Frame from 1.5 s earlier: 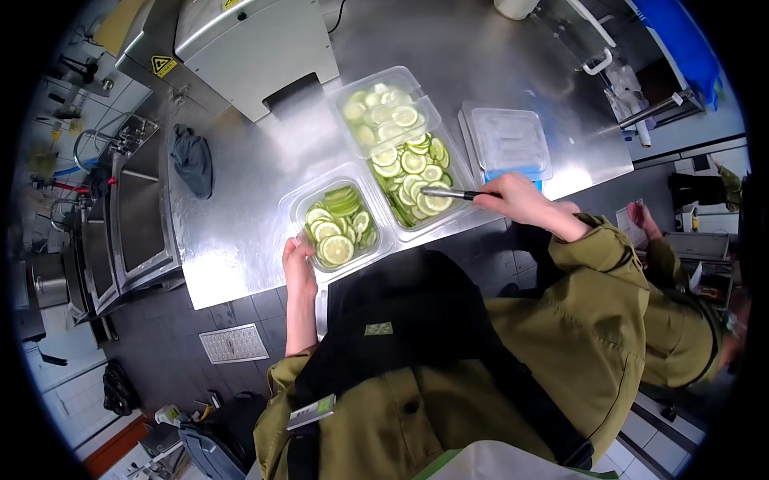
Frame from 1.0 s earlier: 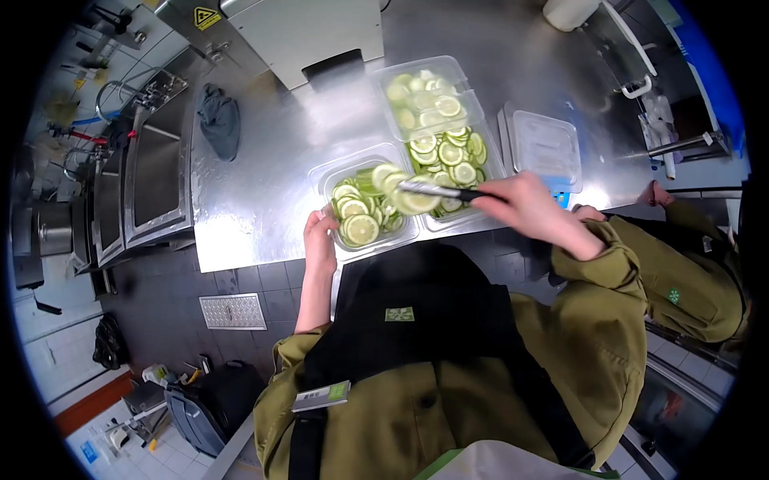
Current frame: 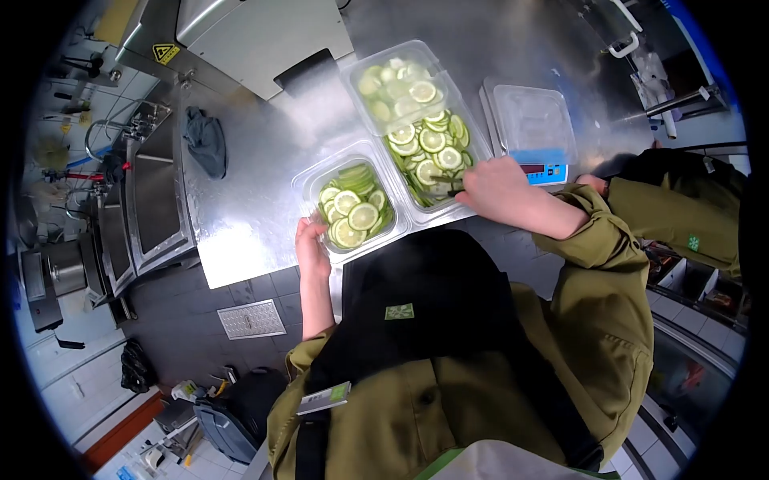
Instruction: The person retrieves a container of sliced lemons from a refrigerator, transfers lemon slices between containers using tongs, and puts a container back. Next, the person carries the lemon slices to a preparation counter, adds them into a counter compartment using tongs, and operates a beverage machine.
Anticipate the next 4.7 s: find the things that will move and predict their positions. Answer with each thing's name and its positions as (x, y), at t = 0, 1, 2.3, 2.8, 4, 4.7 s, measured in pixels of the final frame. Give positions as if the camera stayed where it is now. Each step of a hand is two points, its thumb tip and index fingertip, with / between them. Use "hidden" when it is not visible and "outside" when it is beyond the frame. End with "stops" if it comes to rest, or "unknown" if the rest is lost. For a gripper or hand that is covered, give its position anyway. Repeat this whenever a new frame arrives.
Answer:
metal tongs with black handles: (449, 184) (353, 186) (430, 135) (445, 164) (477, 154) (479, 139)
small square clear container of lemon slices: (351, 203) (348, 208) (348, 199) (347, 198) (338, 214) (352, 201)
left hand: (322, 227)/(314, 223) (326, 237)/(316, 225) (326, 227)/(320, 216) (325, 228)/(319, 220) (305, 228)/(314, 224) (313, 220)/(322, 214)
right hand: (466, 196)/(476, 192) (382, 177)/(412, 183) (463, 156)/(452, 129) (482, 178)/(481, 165) (498, 176)/(500, 149) (503, 163)/(503, 149)

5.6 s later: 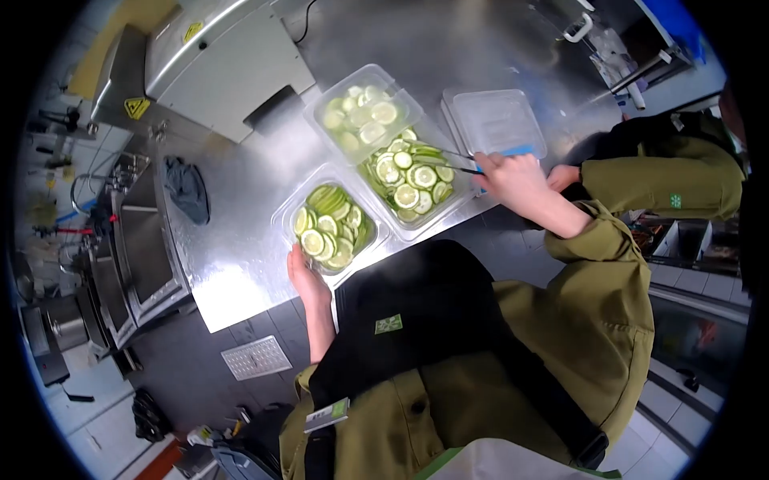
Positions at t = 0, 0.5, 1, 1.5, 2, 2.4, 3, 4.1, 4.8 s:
metal tongs with black handles: (454, 161) (377, 224) (440, 177) (396, 151) (428, 166) (430, 167) (382, 161) (434, 164) (420, 179)
small square clear container of lemon slices: (328, 224) (327, 224) (309, 223) (314, 222) stops
bunch of lemon slices: hidden hidden hidden hidden hidden hidden hidden (398, 152) (313, 227)
left hand: (296, 246)/(305, 243) (306, 253)/(310, 257) (304, 267)/(293, 270) (309, 264)/(300, 268) (310, 263)/(300, 267) (310, 264)/(301, 268) (309, 263)/(301, 266) (305, 262)/(301, 264) (288, 267)/(301, 261)
right hand: (484, 177)/(485, 164) (409, 233)/(400, 204) (466, 193)/(468, 169) (400, 161)/(408, 140) (441, 174)/(455, 166) (447, 179)/(460, 172) (394, 174)/(408, 169) (469, 172)/(472, 182) (450, 188)/(457, 174)

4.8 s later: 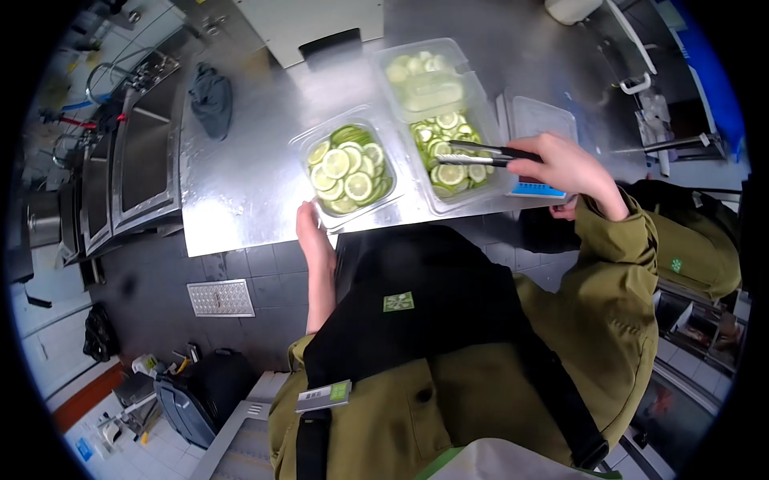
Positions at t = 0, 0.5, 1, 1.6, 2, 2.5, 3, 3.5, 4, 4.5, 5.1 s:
metal tongs with black handles: (483, 154) (490, 168) (481, 178) (493, 153) (372, 142) (353, 162) (497, 168) (493, 165) (489, 162) (472, 110) (466, 91)
clear plastic lid: (425, 79) (425, 79) (425, 79) (425, 79) (425, 79) (425, 79) (425, 79) (425, 79) (432, 71) (436, 44) (433, 38)
left hand: (305, 204)/(319, 202) (302, 199)/(320, 192) (301, 212)/(311, 210) (310, 195)/(315, 194) (332, 183)/(327, 185) (314, 194)/(311, 181) (283, 192)/(298, 191) (381, 182)/(378, 174) (423, 110)/(430, 105) (404, 62)/(416, 52) (397, 62)/(406, 54)
right hand: (512, 171)/(516, 162) (510, 180)/(504, 165) (497, 185)/(502, 169) (516, 165)/(512, 155) (419, 162)/(407, 135) (396, 190)/(391, 154) (510, 195)/(519, 175) (470, 204)/(464, 191) (501, 175)/(514, 175) (484, 120)/(489, 120) (475, 93)/(488, 93)

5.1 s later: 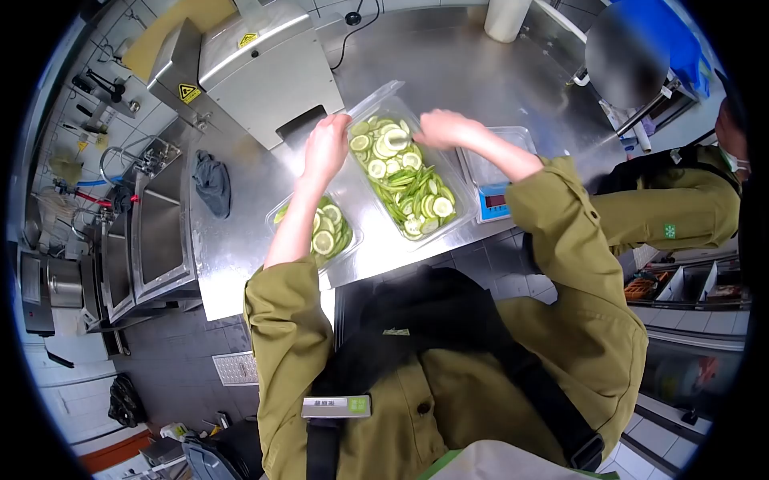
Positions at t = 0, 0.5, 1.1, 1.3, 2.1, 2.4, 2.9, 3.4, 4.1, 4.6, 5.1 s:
metal tongs with black handles: (406, 139) (430, 184) (427, 184) (426, 186) (414, 171) (446, 182) (482, 149) (357, 193) (335, 224) (529, 165) (583, 147)
small square clear container of lemon slices: (321, 229) (321, 229) (321, 229) (321, 229) (321, 229) (321, 229) (321, 229) (321, 229) (312, 230) (305, 227) (305, 227)
clear plastic lid: (374, 101) (377, 109) (377, 114) (378, 114) (380, 116) (381, 119) (381, 138) stops
bunch of lemon slices: hidden hidden (403, 158) (403, 158) (406, 155) (415, 163) (437, 114) (317, 188) (314, 213) (308, 206) (308, 206)
left hand: (341, 132)/(347, 123) (344, 141)/(354, 132) (347, 142)/(353, 133) (348, 141)/(354, 131) (352, 145)/(359, 137) (355, 150)/(361, 143) (382, 183)/(384, 175) (274, 252)/(269, 248) (278, 246)/(289, 242) (254, 251)/(253, 249) (384, 230)/(376, 219)
right hand: (413, 139)/(427, 135) (446, 189)/(462, 185) (438, 192)/(450, 176) (439, 195)/(437, 169) (434, 185)/(436, 177) (472, 193)/(467, 191) (509, 162)/(495, 160) (385, 198)/(381, 184) (356, 241)/(360, 216) (518, 192)/(520, 195) (551, 165)/(561, 167)

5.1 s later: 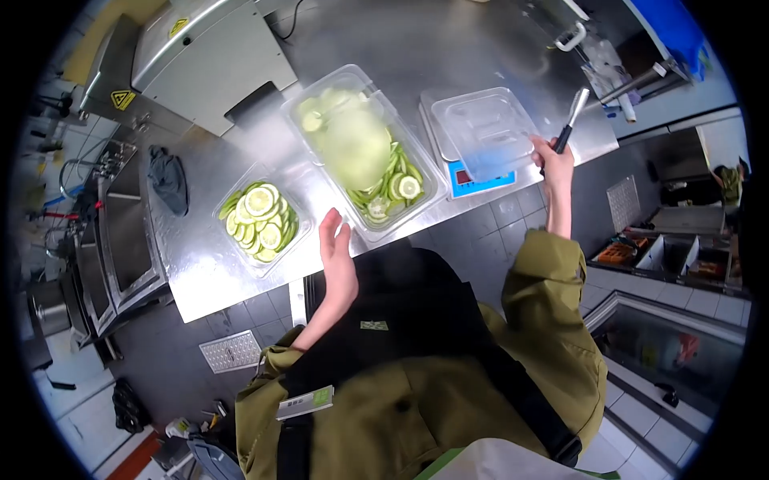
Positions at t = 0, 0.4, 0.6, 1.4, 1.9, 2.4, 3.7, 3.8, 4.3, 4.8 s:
metal tongs with black handles: (570, 124) (451, 158) (434, 155) (520, 234) (534, 350) (483, 313) (455, 273) stops
large rectangular clear container of lemon slices: (363, 152) (363, 153) (361, 152) (443, 231) (500, 338) (463, 299) (391, 202) (394, 201) (394, 199) (403, 205)
clear plastic lid: (340, 115) (340, 115) (337, 112) (420, 154) (502, 294) (446, 264) (382, 185) (383, 184) (377, 181) hidden
clear plastic lid: (487, 133) (385, 176) (383, 182) (454, 281) (485, 363) (445, 323) (364, 202) (367, 201) (364, 195) hidden
left hand: (342, 224)/(334, 210) (354, 204)/(329, 197) (357, 203)/(343, 196) (419, 296)/(412, 286) (454, 356)/(456, 349) (425, 326)/(426, 316) (369, 203)/(369, 199) (372, 202)/(370, 201) (368, 202)/(372, 201) (384, 227)/(384, 227)
right hand: (532, 141)/(543, 143) (435, 178)/(446, 169) (430, 176)/(439, 157) (510, 266)/(507, 264) (519, 365)/(517, 364) (477, 328)/(477, 328) (443, 278)/(445, 276) (444, 278)/(445, 275) (445, 279)/(447, 276) (440, 284)/(441, 282)

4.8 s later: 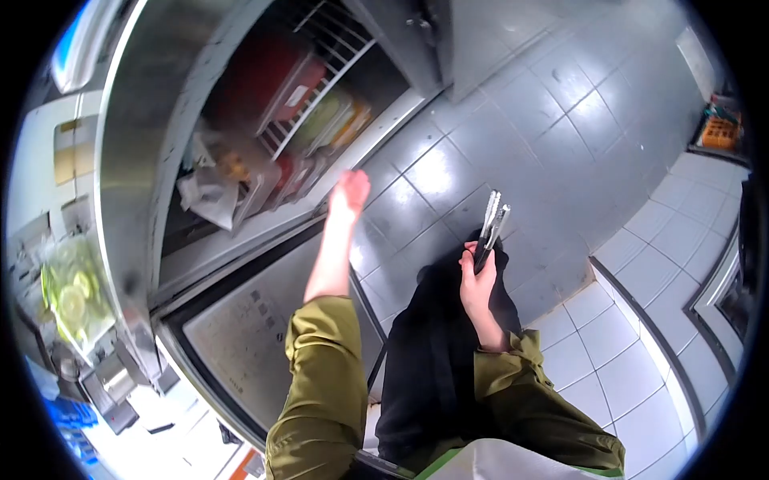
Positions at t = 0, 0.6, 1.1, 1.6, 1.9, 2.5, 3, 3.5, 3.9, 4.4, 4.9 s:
metal tongs with black handles: (490, 229) (607, 228) hidden hidden hidden hidden hidden hidden hidden (105, 396) (159, 438)
small square clear container of lemon slices: (76, 295) (76, 295) (76, 295) (76, 295) (76, 295) (76, 295) (76, 295) (72, 292) (65, 324) (164, 440) (200, 454)
stainless steel refrigerator door: (262, 342) (262, 342) (314, 354) (339, 302) (342, 240) (313, 181) (313, 181) (313, 181) hidden hidden hidden
bunch of lemon slices: hidden hidden hidden hidden hidden hidden hidden (58, 269) (49, 316) (147, 440) (186, 458)
left hand: (341, 172)/(350, 171) (243, 435)/(254, 435) (287, 448)/(308, 443) (336, 438)/(362, 416) (319, 372)/(362, 346) (582, 300)/(536, 255) (192, 418)/(198, 399) (83, 347)/(96, 335) (88, 375)/(89, 375) (179, 456)/(181, 460) (209, 464)/(210, 466)
right hand: (466, 254)/(470, 249) (556, 255)/(565, 246) unknown

